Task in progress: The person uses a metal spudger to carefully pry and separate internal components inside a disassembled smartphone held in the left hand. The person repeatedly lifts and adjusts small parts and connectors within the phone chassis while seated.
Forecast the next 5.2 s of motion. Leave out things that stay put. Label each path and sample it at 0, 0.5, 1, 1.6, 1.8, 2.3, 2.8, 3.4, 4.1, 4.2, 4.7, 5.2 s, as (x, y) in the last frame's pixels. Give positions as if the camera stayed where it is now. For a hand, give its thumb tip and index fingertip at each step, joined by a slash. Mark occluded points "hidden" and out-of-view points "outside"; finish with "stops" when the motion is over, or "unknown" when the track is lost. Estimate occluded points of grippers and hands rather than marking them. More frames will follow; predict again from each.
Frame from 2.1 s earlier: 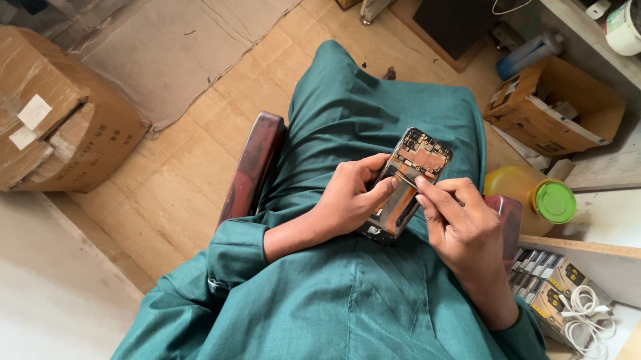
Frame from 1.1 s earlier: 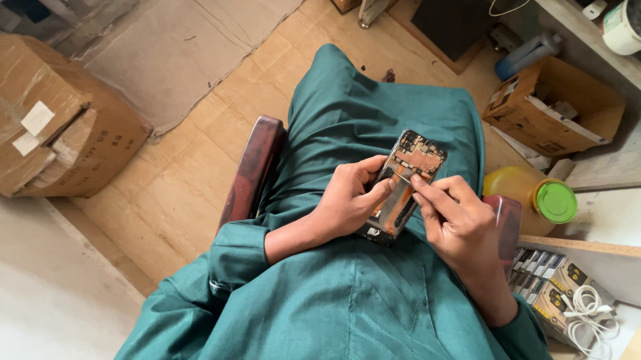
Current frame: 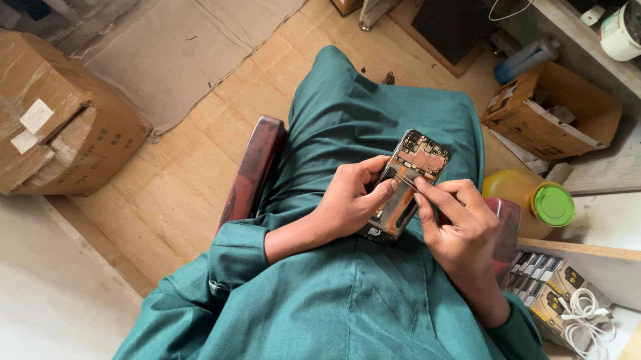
thin metal spudger: (414, 188) (413, 186) (415, 187) (425, 201) (423, 204) (433, 209) (435, 207) (430, 202) (426, 202) (426, 203) (429, 202) (438, 207)
right hand: (418, 195)/(420, 180) (419, 198)/(418, 184) (420, 199)/(420, 185) (443, 205)/(433, 219) (441, 209)/(430, 223) (435, 211)/(443, 211) (433, 207)/(441, 199) (439, 209)/(439, 202) (435, 209)/(434, 214) (435, 209)/(433, 215) (436, 207)/(436, 211) (434, 205)/(444, 205)

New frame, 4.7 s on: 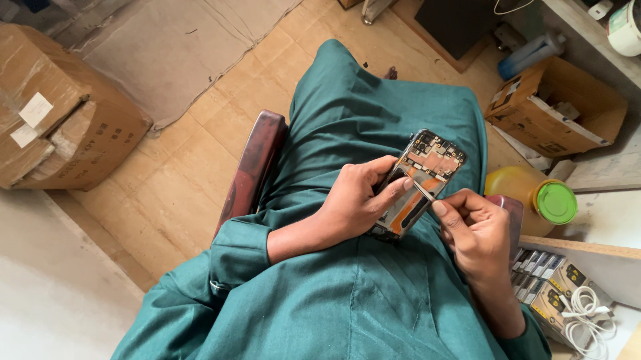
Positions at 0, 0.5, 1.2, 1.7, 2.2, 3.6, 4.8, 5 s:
left hand: (410, 181)/(403, 181) (409, 178)/(409, 179) (406, 177)/(410, 174) (407, 177)/(412, 173) (407, 177)/(410, 173) (406, 175)/(409, 170) (411, 184)/(414, 168) (411, 184)/(415, 168)
right hand: (439, 204)/(439, 209) (436, 202)/(447, 203) (442, 203)/(442, 209) (435, 205)/(445, 201) (443, 205)/(430, 221) (441, 204)/(428, 218) (438, 206)/(444, 203) (444, 205)/(439, 211)

